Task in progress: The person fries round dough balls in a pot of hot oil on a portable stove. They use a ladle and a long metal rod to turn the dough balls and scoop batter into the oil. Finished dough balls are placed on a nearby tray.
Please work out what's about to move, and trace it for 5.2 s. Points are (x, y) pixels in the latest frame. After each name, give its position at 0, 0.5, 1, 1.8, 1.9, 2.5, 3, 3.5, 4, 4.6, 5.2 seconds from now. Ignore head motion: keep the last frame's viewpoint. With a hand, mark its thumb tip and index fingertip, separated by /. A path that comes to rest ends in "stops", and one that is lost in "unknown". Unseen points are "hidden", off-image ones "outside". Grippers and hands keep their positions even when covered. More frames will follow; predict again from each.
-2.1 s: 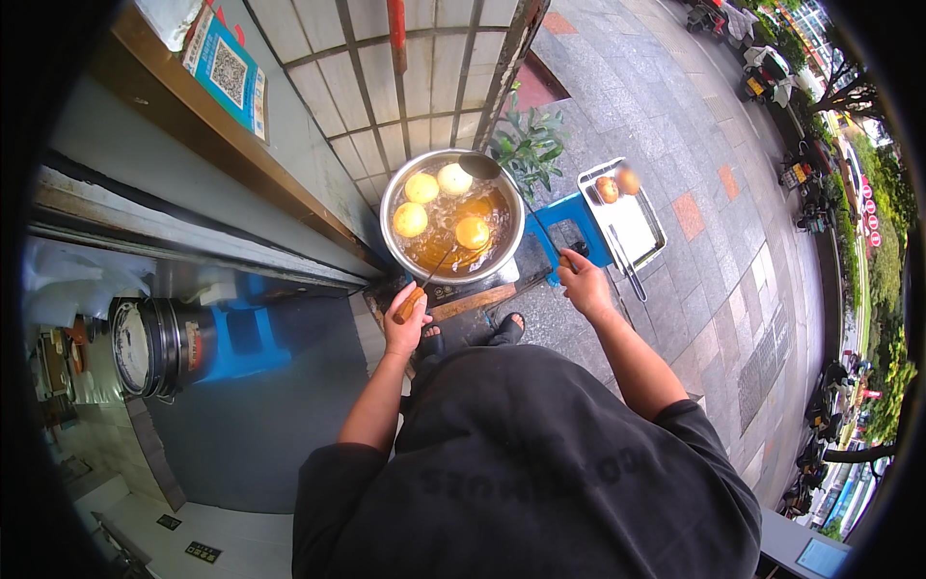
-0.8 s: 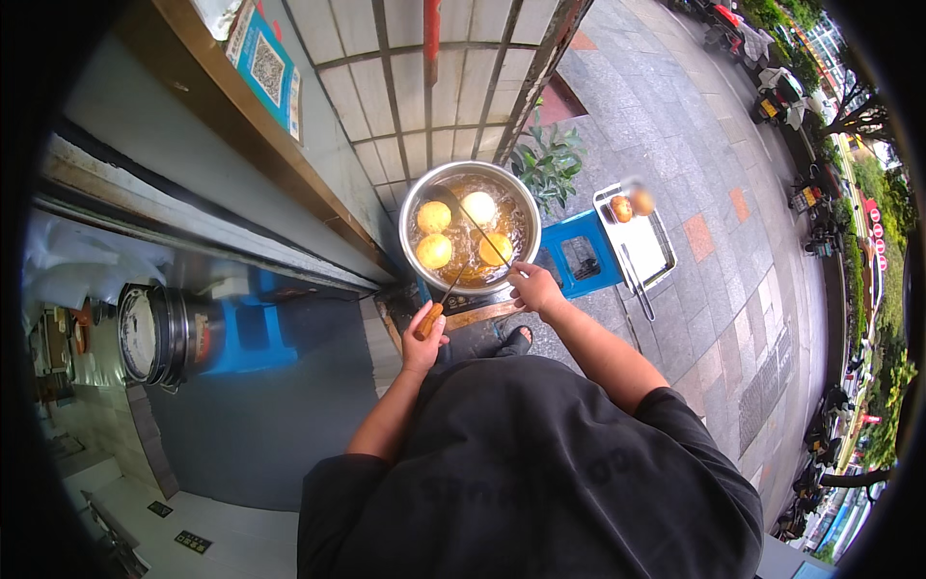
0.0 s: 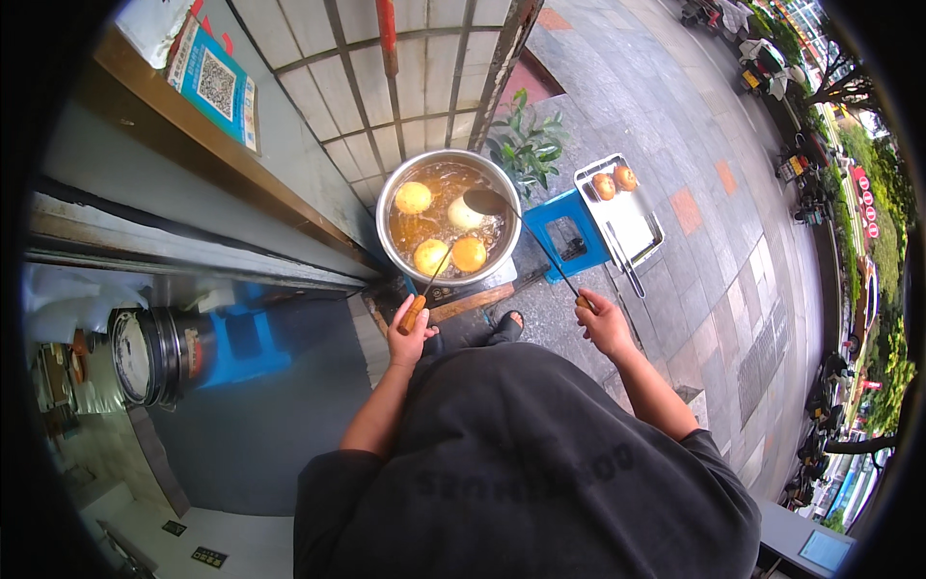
metal ladle with wooden handle: (531, 232) (517, 231) (536, 214) (513, 229) (505, 241) (513, 227) (527, 236) (531, 231) (536, 223) stops
left hand: (426, 312)/(414, 295) (420, 318)/(409, 302) (413, 320)/(402, 305) (418, 323)/(409, 308) (419, 322)/(409, 308) (420, 320)/(410, 307) (411, 314)/(405, 301) (398, 306)/(393, 293) (405, 317)/(398, 305) (408, 318)/(400, 306) (419, 315)/(408, 305)
right hand: (577, 309)/(578, 293) (559, 305)/(559, 289) (568, 292)/(569, 276) (553, 298)/(553, 281) (552, 307)/(551, 289) (551, 296)/(551, 278) (556, 304)/(556, 287) (543, 288)/(545, 270) (558, 290)/(561, 272) stops

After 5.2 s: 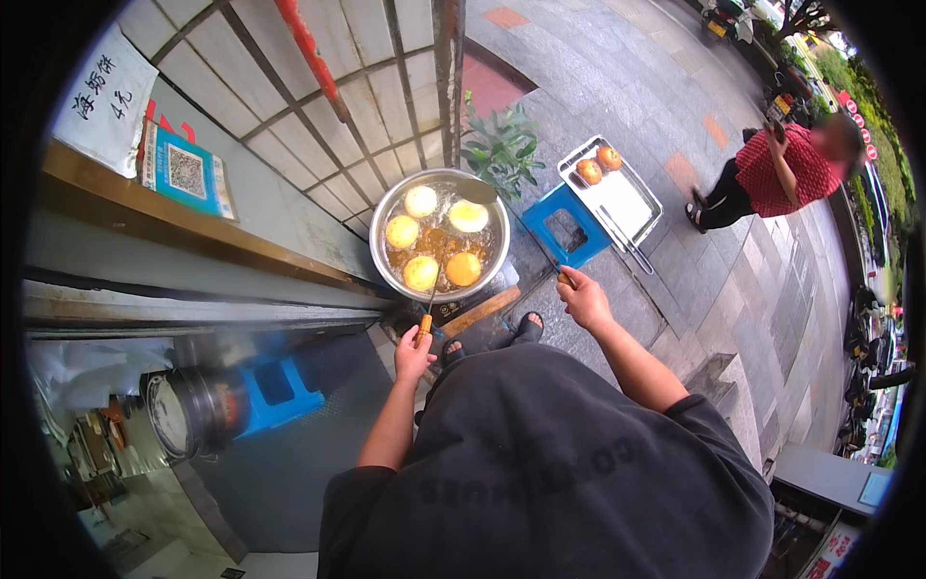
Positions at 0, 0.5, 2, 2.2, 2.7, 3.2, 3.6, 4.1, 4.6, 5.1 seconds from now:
left hand: (429, 334)/(418, 326) (427, 340)/(417, 333) (397, 348)/(406, 350) (396, 349)/(405, 353) (396, 350)/(405, 355) (397, 352)/(406, 357) (398, 354)/(405, 359) (396, 359)/(405, 365) stops

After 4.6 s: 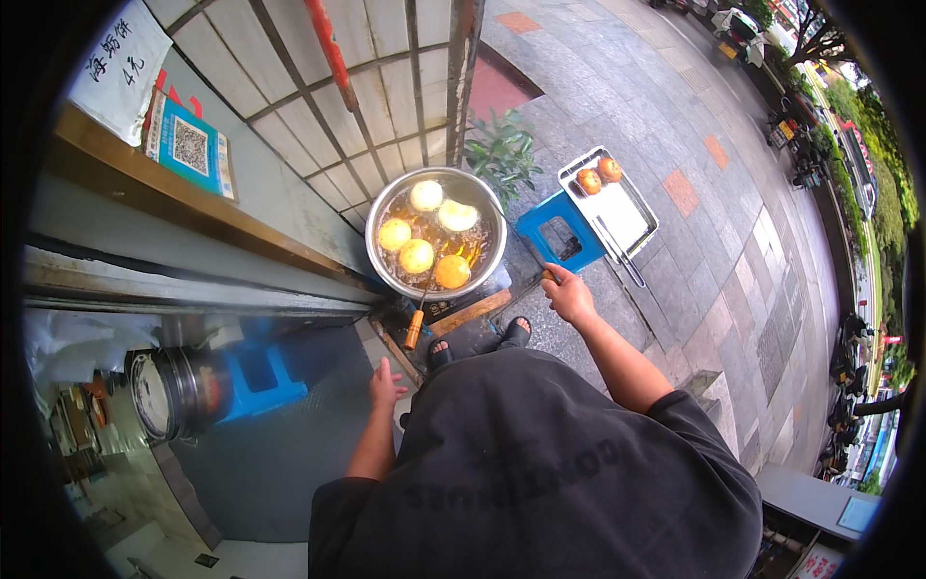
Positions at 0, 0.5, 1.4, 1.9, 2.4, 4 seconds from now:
left hand: (382, 358)/(390, 364) (382, 359)/(389, 365) (394, 347)/(404, 352) (414, 344)/(419, 350) stops
right hand: (545, 283)/(548, 267) (546, 284)/(549, 270) (543, 285)/(544, 279) (534, 282)/(531, 276) stops

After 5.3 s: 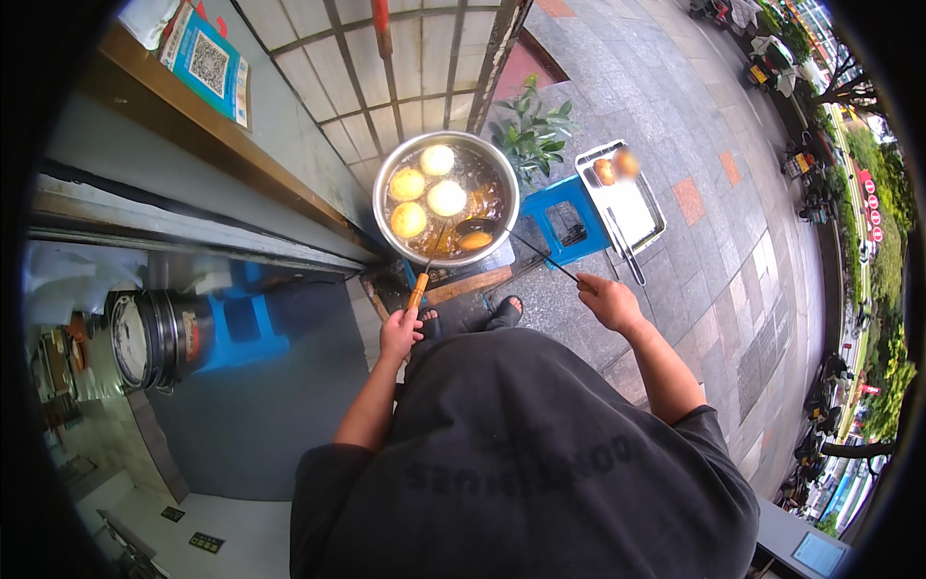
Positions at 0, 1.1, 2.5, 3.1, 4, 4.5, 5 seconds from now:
metal ladle with wooden handle: (531, 248) (514, 253) (513, 264) (580, 237) (646, 217) (637, 248) (642, 236)
golden fried dough ball: (476, 239) (448, 245) (452, 238) (550, 177) (637, 197) stops
left hand: (412, 307)/(417, 315) (390, 294)/(395, 301) (396, 300)/(401, 308) (388, 299)/(390, 309) (398, 304)/(396, 319) (399, 303)/(400, 318) (411, 305)/(409, 319)
right hand: (582, 294)/(582, 277) (576, 292)/(570, 283) (571, 299)/(562, 298) (614, 283)/(602, 282) (628, 256)/(634, 256) (630, 295)/(634, 289) (642, 281)/(645, 274)

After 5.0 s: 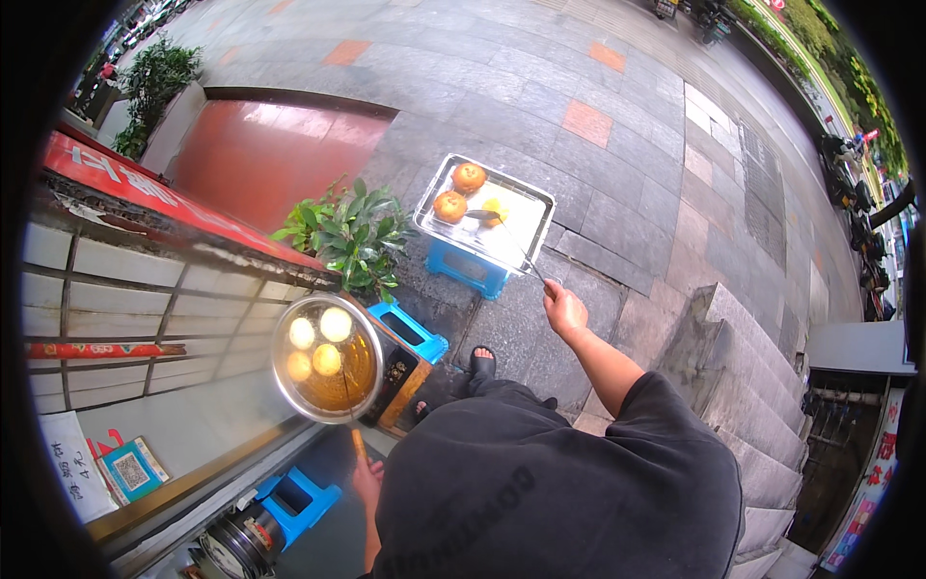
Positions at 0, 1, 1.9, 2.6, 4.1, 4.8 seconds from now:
metal ladle with wooden handle: (518, 249) (379, 346) (341, 393) (369, 356) (390, 381) (388, 381)
long metal rod with orange wooden handle: (354, 423) (348, 434) (340, 439) stops
yellow fried dough ball: (298, 366) (298, 366) (301, 394) (315, 412) (341, 412) (337, 423)
left hand: (359, 455)/(371, 459) (370, 448)/(375, 445) (384, 518)/(388, 516) (386, 494)/(391, 494) stops
right hand: (547, 296)/(548, 282) (440, 383)/(434, 362) (382, 410)/(384, 401) (438, 392)/(433, 371) (463, 404)/(452, 387) (462, 403)/(455, 382)

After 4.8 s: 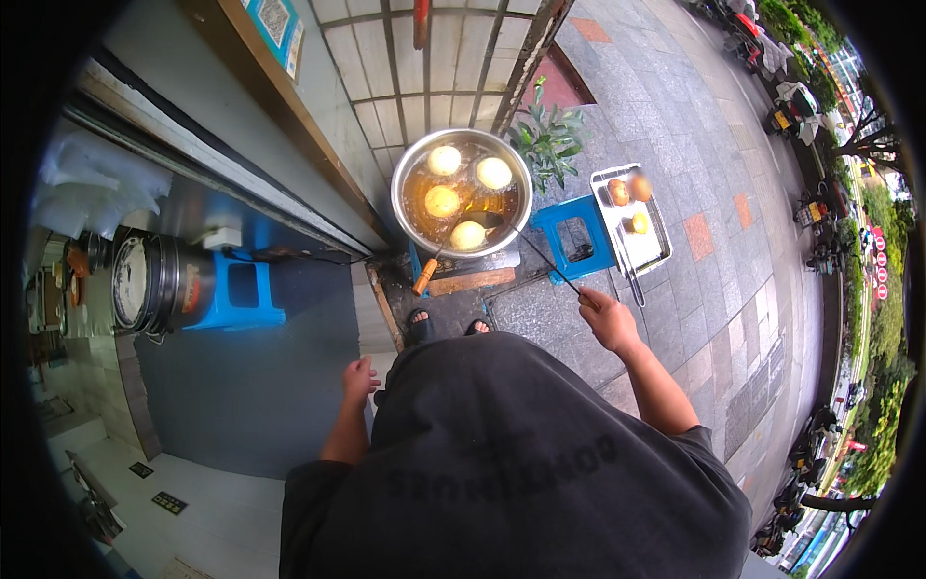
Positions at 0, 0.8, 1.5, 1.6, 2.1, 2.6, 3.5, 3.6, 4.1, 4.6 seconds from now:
metal ladle with wooden handle: (532, 248) (538, 254) (544, 229) (546, 236) (522, 258) (515, 188) (463, 198) (460, 201) (467, 210) (480, 207)
yellow fried dough ball: (467, 236) (484, 231) (494, 214) (494, 214) (476, 236) (497, 227) stops
pale round dough ball: (444, 161) (444, 161) (444, 161) (444, 161) (444, 161) (444, 161) (421, 181) (422, 187) (438, 192) (438, 192)
left hand: (367, 356)/(368, 361) (368, 350)/(367, 354) (360, 351)/(361, 355) (362, 351)/(361, 356) (364, 343)/(365, 348) (358, 354)/(359, 359) (356, 358)/(356, 364) (356, 358)/(356, 363) (355, 360)/(356, 365) (163, 195)/(124, 201)
right hand: (583, 309)/(583, 291) (589, 326)/(589, 308) (575, 289)/(573, 281) (577, 295)/(573, 288) (569, 317)/(564, 309) (537, 253)/(539, 239) (488, 241)/(483, 239) (487, 245)/(482, 245) (498, 264)/(493, 257) (513, 268)/(510, 255)

